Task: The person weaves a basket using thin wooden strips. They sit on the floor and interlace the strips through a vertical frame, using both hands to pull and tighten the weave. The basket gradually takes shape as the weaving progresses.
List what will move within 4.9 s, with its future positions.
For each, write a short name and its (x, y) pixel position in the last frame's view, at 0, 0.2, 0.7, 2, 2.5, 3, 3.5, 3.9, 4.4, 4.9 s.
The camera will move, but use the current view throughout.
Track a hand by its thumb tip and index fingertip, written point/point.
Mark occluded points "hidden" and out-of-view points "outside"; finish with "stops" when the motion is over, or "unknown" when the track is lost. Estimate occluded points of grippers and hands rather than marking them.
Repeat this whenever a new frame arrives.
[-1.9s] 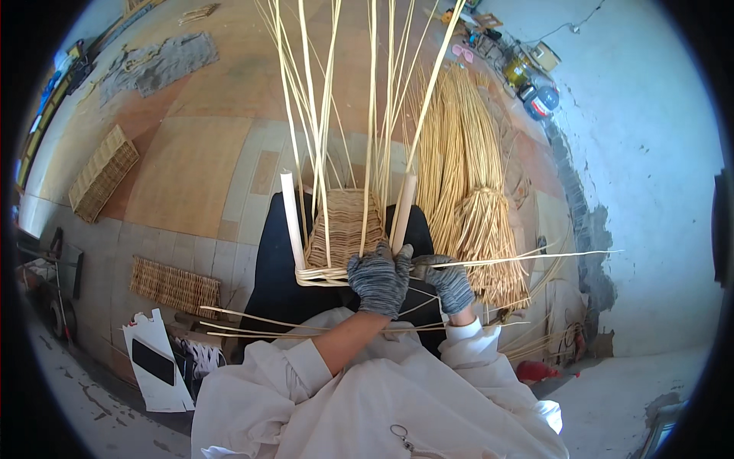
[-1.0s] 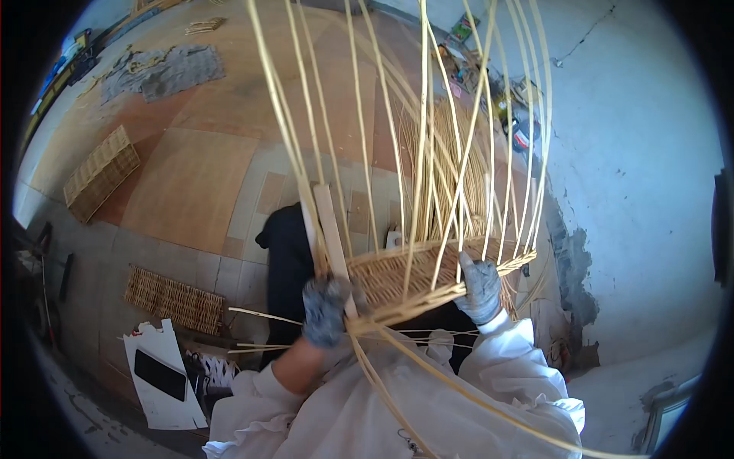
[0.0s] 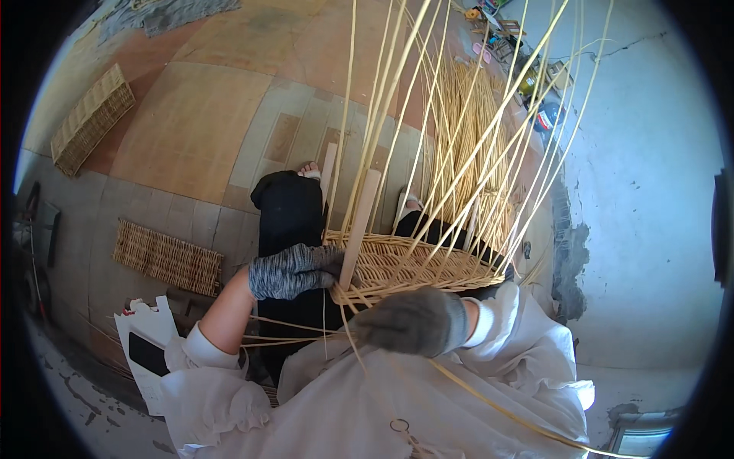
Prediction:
partly woven wicker basket: (411, 266) (413, 265) (424, 268) (431, 267) (433, 265) (415, 267) (426, 261) (428, 265) (426, 260) (420, 262)
left hand: (337, 279)/(348, 263) (337, 285)/(354, 265) (341, 289)/(348, 267) (335, 280)/(337, 259) (344, 290)/(340, 266) (358, 270)/(335, 260) (360, 273)/(339, 265) (359, 273)/(334, 265) (319, 270)/(320, 248) (328, 298)/(308, 261)
right hand: (383, 345)/(357, 337) (382, 334)/(363, 325) (379, 290)/(369, 289) (373, 289)/(380, 277) (413, 290)/(408, 276) (426, 208)/(422, 191) (448, 251)/(467, 205) (392, 288)/(394, 262) (374, 298)/(375, 275) (408, 307)/(420, 279)

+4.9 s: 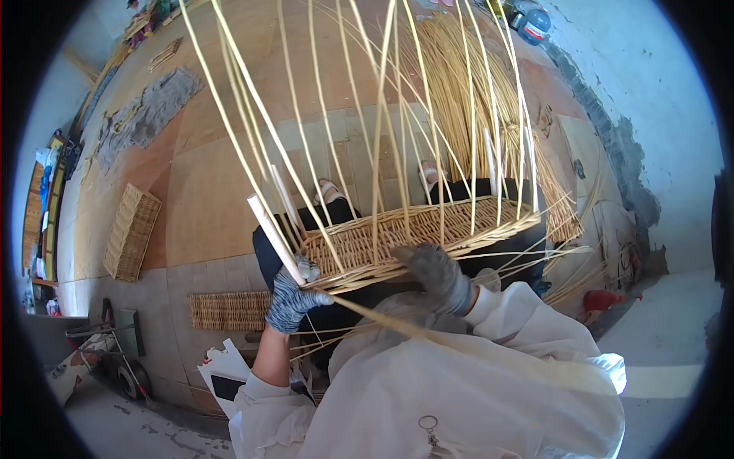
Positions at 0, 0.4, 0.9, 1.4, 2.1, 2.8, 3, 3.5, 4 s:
partly woven wicker basket: (413, 238) (416, 236) (430, 240) (414, 224) (429, 221) (416, 211) (410, 195) (419, 214) (421, 211)
left hand: (331, 300)/(307, 274) (326, 271)/(293, 256) (357, 252)/(364, 257) (369, 243)/(356, 237) (386, 203)/(345, 210) (349, 234)/(340, 208) (348, 217)/(335, 193) (356, 244)/(339, 228) (405, 241)/(391, 195)
right hand: (404, 288)/(403, 256) (443, 223)/(443, 223) (443, 249)/(442, 248) (377, 173)/(371, 154) (386, 248)/(400, 225) (403, 226)/(422, 207) (400, 210)/(420, 195) (433, 250)/(433, 240) (408, 146)/(407, 137)

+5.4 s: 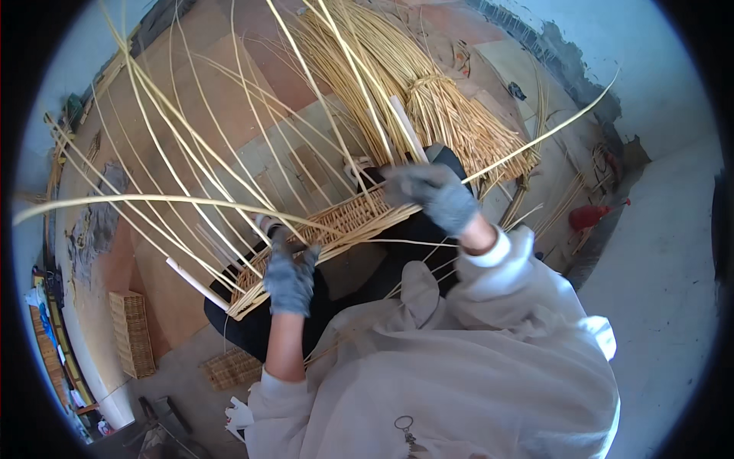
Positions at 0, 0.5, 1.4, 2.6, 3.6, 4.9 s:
partly woven wicker basket: (330, 232) (341, 225) (340, 229) (330, 239) (351, 227) (341, 235)
left hand: (311, 250)/(277, 223) (344, 242)/(325, 218) (345, 235)/(346, 222) (370, 196)/(355, 207) (390, 239)/(377, 204) (419, 225)/(404, 196)
right hand: (400, 189)/(386, 176) (419, 199)/(403, 193) (384, 249)/(379, 247) (434, 217)/(429, 239) (420, 216)/(416, 160) (399, 123)/(400, 108)

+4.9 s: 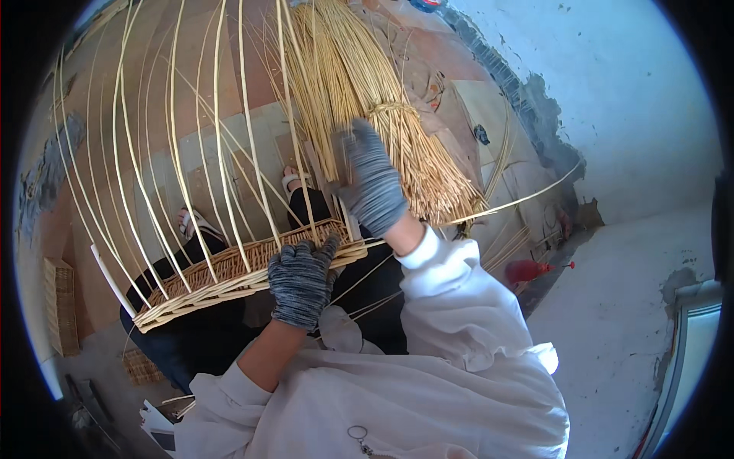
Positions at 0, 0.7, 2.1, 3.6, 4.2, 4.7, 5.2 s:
partly woven wicker basket: (252, 270) (243, 280) (158, 299) (217, 311) (248, 302) (229, 309) (225, 307)
left hand: (336, 273)/(326, 239) (128, 308)/(125, 302) (250, 317)/(253, 302) (183, 336)/(209, 337) (229, 345)/(224, 320) (220, 329)/(225, 315) (227, 352)/(232, 333)
right hand: (331, 161)/(337, 143) (351, 222)/(351, 219) (266, 293)/(294, 285) (240, 263)/(244, 257) (298, 274)/(308, 251) (250, 372)/(236, 360) (260, 392)/(241, 384)

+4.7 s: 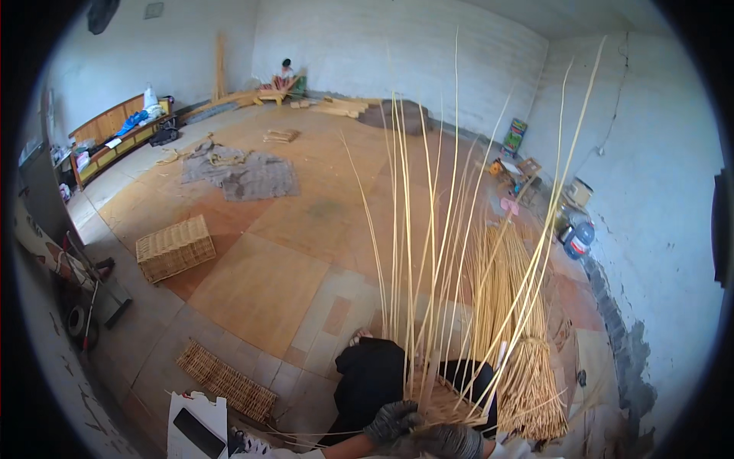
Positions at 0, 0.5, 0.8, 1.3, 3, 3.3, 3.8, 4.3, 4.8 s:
left hand: (417, 413)/(419, 409) (415, 427)/(424, 419) (416, 431)/(421, 422) (427, 415)/(426, 406) (422, 426)/(421, 408) (422, 423)/(420, 413) (424, 419)/(421, 414) (412, 441)/(415, 423) (425, 432)/(413, 426)
right hand: (425, 444)/(415, 435) (444, 451)/(438, 441) (451, 428)/(448, 424) (420, 347)/(417, 337) (429, 378)/(444, 340) (455, 393)/(460, 362) (436, 433)/(440, 409) (443, 437)/(453, 408) (474, 425)/(473, 418)

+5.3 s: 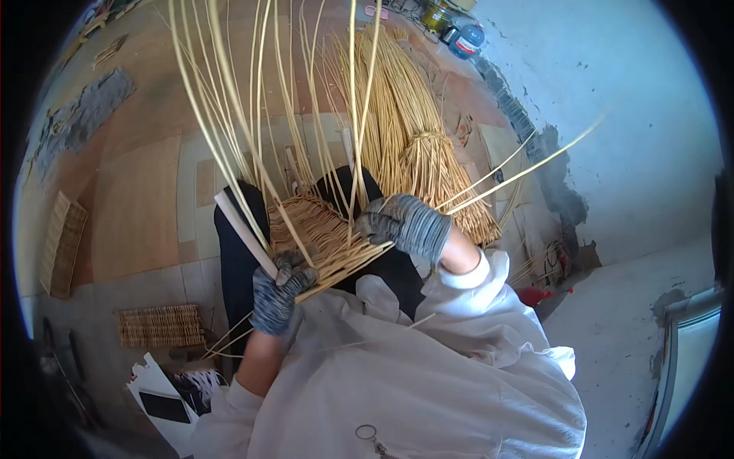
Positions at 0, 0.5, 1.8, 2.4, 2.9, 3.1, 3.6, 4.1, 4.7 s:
partly woven wicker basket: (321, 235) (317, 243) (288, 230) (296, 238) (301, 225) (302, 224) (299, 232) stops
thin wicker strip: hidden hidden hidden (284, 342) (461, 229) (455, 227) (410, 210) (357, 49) (298, 124)
left hand: (312, 275)/(289, 281) (302, 258)/(290, 268) (261, 244)/(255, 263) (372, 318)/(369, 313) (301, 228)/(294, 245) (304, 244)/(307, 236) (315, 256)/(314, 246) (321, 243)/(305, 239) (310, 240)/(296, 239)
right hand: (366, 232)/(356, 226) (291, 217)/(284, 194) (320, 266)/(315, 237) (327, 282)/(335, 250) (318, 283)/(318, 254) (336, 268)/(325, 251) (419, 181)/(448, 153) (314, 107)/(306, 71) (314, 187)/(327, 168)

